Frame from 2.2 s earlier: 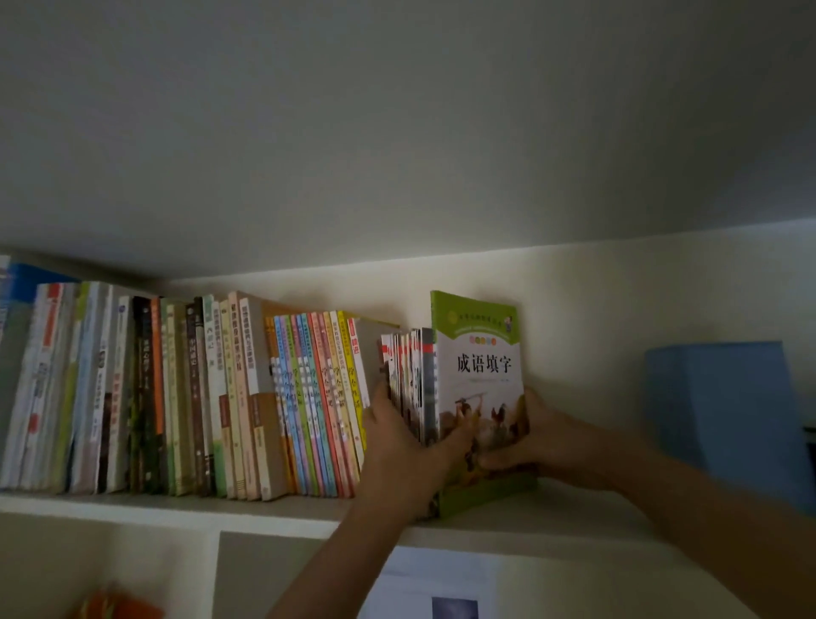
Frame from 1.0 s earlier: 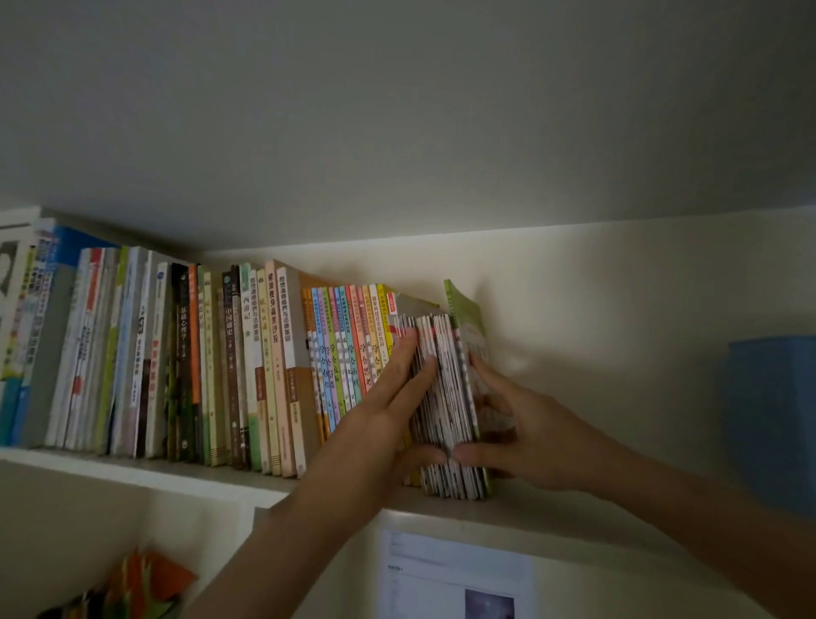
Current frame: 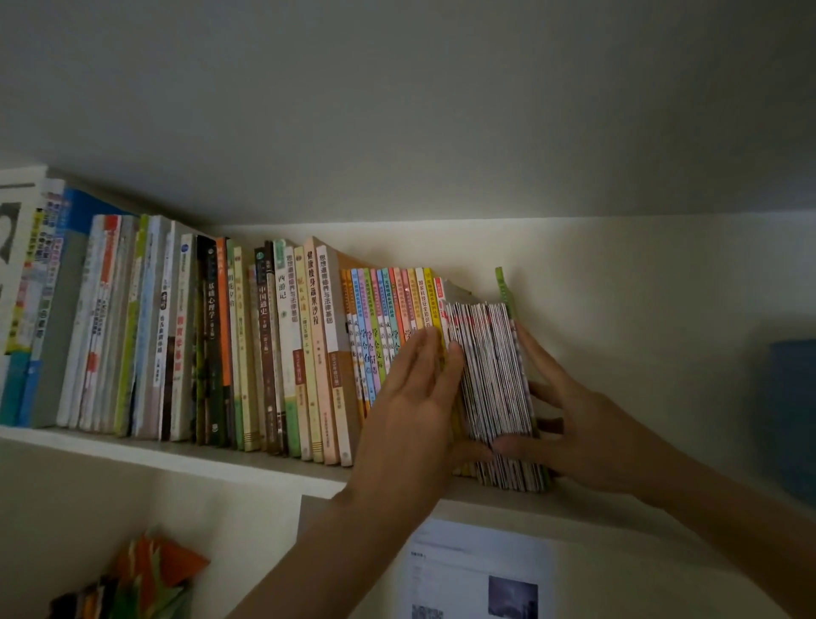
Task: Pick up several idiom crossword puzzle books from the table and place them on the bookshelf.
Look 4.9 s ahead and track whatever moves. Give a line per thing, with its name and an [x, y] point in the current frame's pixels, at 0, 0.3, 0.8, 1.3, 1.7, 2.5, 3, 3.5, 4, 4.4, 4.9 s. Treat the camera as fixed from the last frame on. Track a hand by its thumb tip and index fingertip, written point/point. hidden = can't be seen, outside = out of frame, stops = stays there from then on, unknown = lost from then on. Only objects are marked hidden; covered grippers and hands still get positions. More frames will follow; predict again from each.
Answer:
green idiom crossword book: [520, 357] [528, 363] [538, 351] [527, 300] [332, 329] [377, 346] [449, 319] [453, 373] [461, 396] [438, 389] [438, 389]
stack of thin white booklets: [497, 396] [503, 394] [506, 412] [506, 427] [501, 398] [513, 398] [519, 400] [507, 398] [507, 400] [503, 399] [512, 404]
left hand: [491, 441]/[457, 332] [486, 456]/[494, 364] [534, 290]/[490, 268] [485, 206]/[475, 212] [282, 207]/[272, 208] [357, 265]/[317, 203] [436, 257]/[420, 209] [466, 373]/[422, 245] [468, 378]/[442, 255] [490, 393]/[459, 285] [503, 386]/[486, 296]
right hand: [492, 447]/[515, 319] [514, 421]/[518, 328] [527, 414]/[518, 377] [538, 429]/[545, 341] [468, 366]/[491, 280] [462, 343]/[466, 270] [466, 342]/[476, 266] [510, 427]/[512, 322] [490, 445]/[483, 343] [511, 442]/[509, 329] [504, 435]/[469, 315]

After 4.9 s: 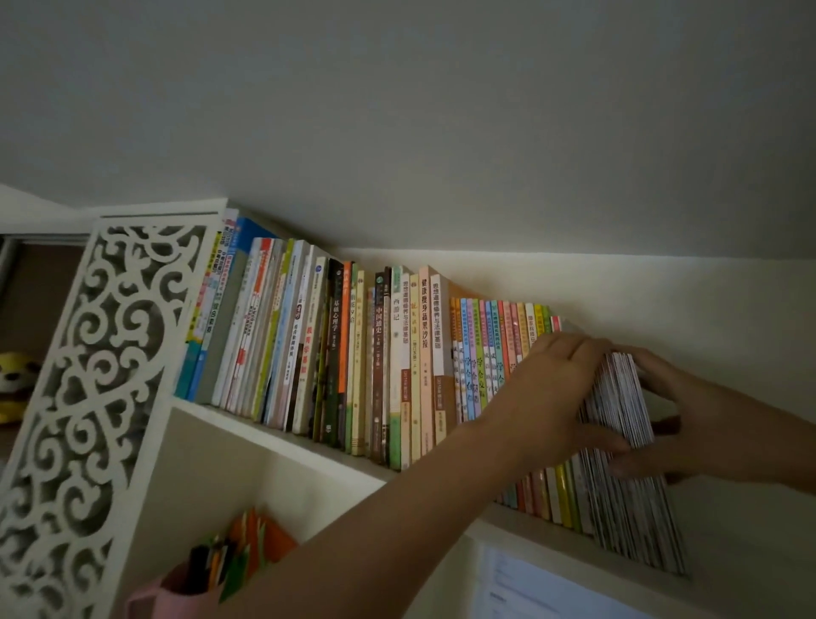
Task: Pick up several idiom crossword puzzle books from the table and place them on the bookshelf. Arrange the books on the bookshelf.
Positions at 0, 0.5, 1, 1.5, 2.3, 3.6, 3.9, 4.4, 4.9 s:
cream textbook with orange title: [416, 364] [416, 364] [416, 364] [416, 364] [416, 364] [412, 374] [420, 373] [400, 359] [398, 347]
left hand: [618, 438]/[603, 339] [603, 531]/[617, 471] [413, 370]/[403, 292] [424, 351]/[414, 265] [418, 334]/[404, 254] [422, 306]/[422, 294] [430, 315]/[429, 335] [425, 381]/[406, 369] [412, 380]/[401, 367]
right hand: [619, 493]/[583, 357] [607, 542]/[617, 343] [415, 346]/[449, 264] [425, 343]/[424, 272] [425, 339]/[435, 279] [420, 356]/[440, 279] [425, 356]/[442, 277] [427, 365]/[455, 291] [467, 359]/[456, 301]

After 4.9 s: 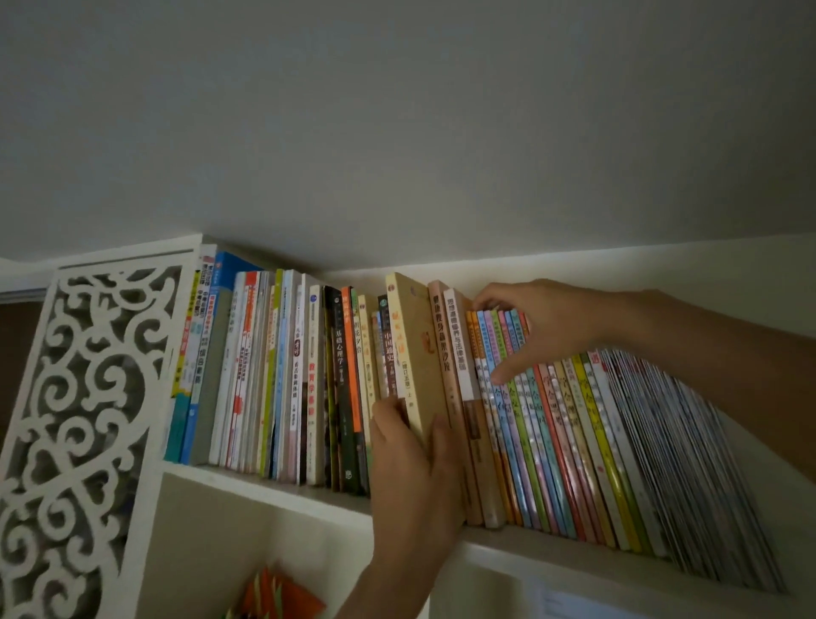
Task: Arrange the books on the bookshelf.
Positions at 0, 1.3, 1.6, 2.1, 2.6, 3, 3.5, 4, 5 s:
cream textbook with orange title: [421, 376] [444, 370] [471, 336] [470, 333] [466, 351] [463, 383] [473, 410] stops
left hand: [440, 410]/[429, 399] [431, 369]/[397, 343] [469, 322]/[427, 291] [463, 327]/[428, 289] [457, 351]/[424, 327] [466, 390]/[440, 370] [493, 452]/[441, 376] [472, 466]/[438, 372] [438, 466]/[414, 363]
right hand: [493, 377]/[468, 315] [531, 396]/[511, 330] [523, 400]/[490, 319] [495, 390]/[459, 311] [485, 394]/[464, 305] [483, 384]/[467, 312] [469, 335]/[454, 271] [434, 356]/[434, 310] [417, 346]/[421, 306]

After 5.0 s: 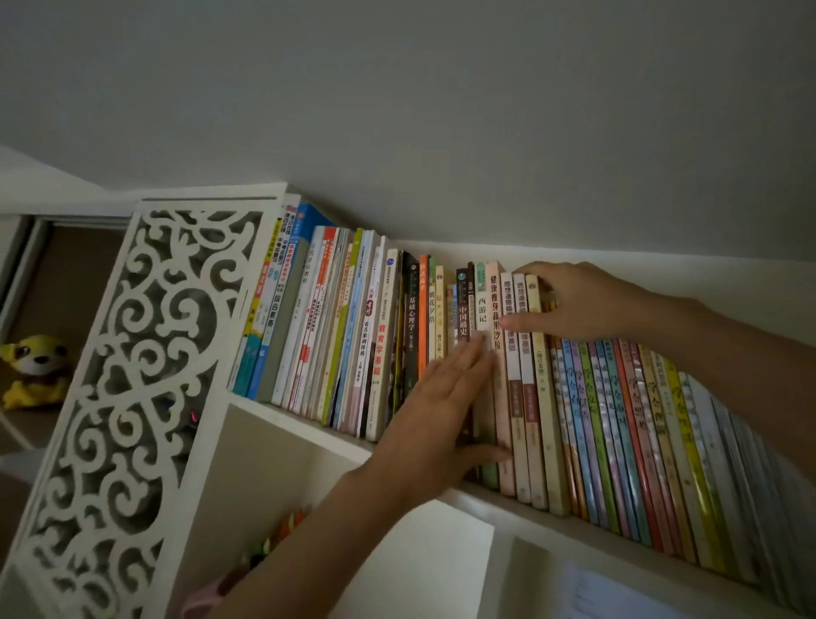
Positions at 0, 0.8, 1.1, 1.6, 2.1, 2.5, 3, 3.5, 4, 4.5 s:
blue idiom storybook and brown book: [453, 319] [454, 402] [451, 389] [453, 383] [444, 362] [442, 349] [433, 365] [436, 349] [408, 338] [412, 340]
left hand: [506, 446]/[497, 340] [475, 310]/[466, 289] [469, 319]/[458, 289] [472, 323]/[462, 266] [467, 325]/[445, 271] [460, 349]/[452, 349] [455, 379]/[424, 341] [451, 368]/[426, 328] [417, 357]/[382, 307] [408, 357]/[374, 296]
right hand: [498, 324]/[502, 286] [460, 310]/[460, 275] [459, 291]/[460, 273] [463, 283]/[461, 270] [463, 278]/[462, 270] [490, 374]/[476, 252] [537, 355]/[559, 304] [522, 495]/[536, 440] [472, 455]/[523, 445] [446, 433]/[512, 337]

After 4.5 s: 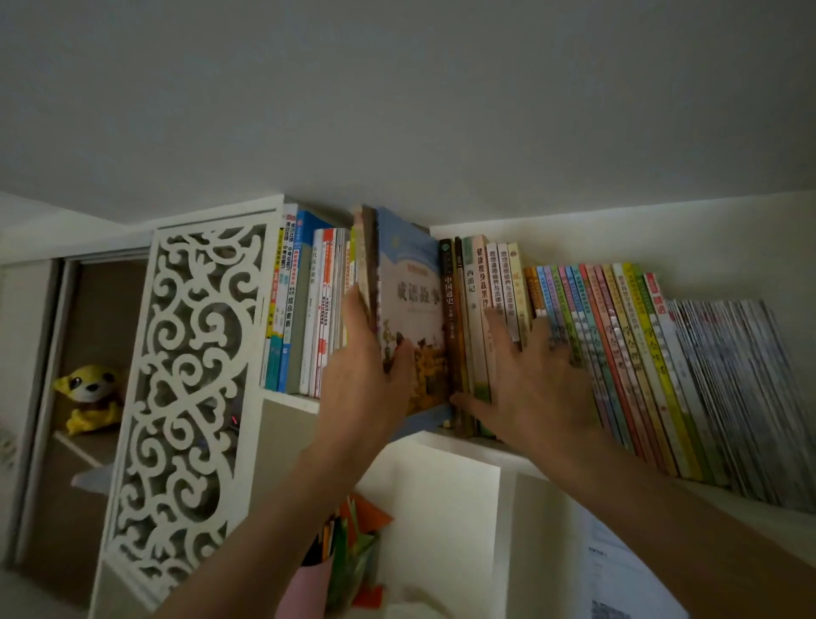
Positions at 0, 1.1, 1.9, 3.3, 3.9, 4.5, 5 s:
blue idiom storybook and brown book: [408, 319] [414, 298] [502, 333] [542, 358] stops
left hand: [405, 334]/[368, 286] [400, 303]/[359, 258] [491, 334]/[461, 284] [556, 391]/[517, 302] [552, 399]/[517, 288] [466, 385]/[430, 288] [470, 385]/[437, 272]
right hand: [450, 395]/[497, 304] [537, 308]/[538, 269] [518, 291]/[537, 279] [518, 325]/[522, 276] [530, 365]/[514, 266] [432, 301]/[438, 246] [440, 289]/[442, 251]

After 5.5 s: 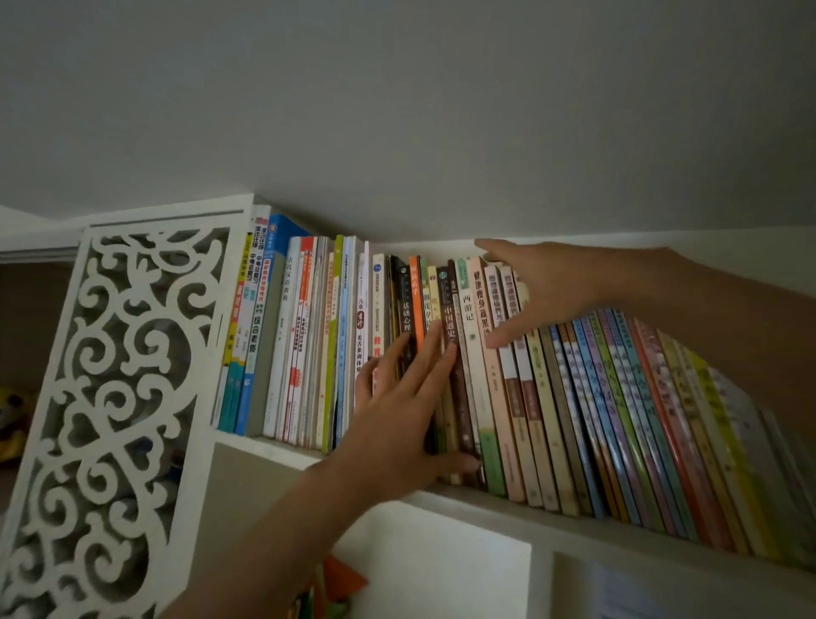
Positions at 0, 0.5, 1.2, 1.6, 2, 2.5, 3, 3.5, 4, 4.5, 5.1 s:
olive history textbook and cream book: [455, 370] [455, 370] [455, 370] [455, 370] [455, 370] [444, 370] [451, 370] [444, 365] [441, 368] [447, 379] [391, 394]
left hand: [482, 455]/[455, 332] [472, 353]/[452, 291] [486, 402]/[457, 329] [451, 374]/[433, 315] [461, 295]/[435, 252] [467, 297]/[446, 251] [469, 299]/[446, 256] [467, 327]/[409, 275] [453, 340]/[422, 332] [442, 367]/[419, 346] [349, 392]/[313, 320]
right hand: [484, 344]/[467, 251] [502, 369]/[493, 283] [509, 376]/[498, 283] [489, 346]/[492, 260] [472, 345]/[471, 262] [471, 345]/[481, 270] [475, 340]/[483, 276] [474, 342]/[485, 274] [487, 362]/[485, 272] [506, 371]/[499, 285] [507, 355]/[486, 284]

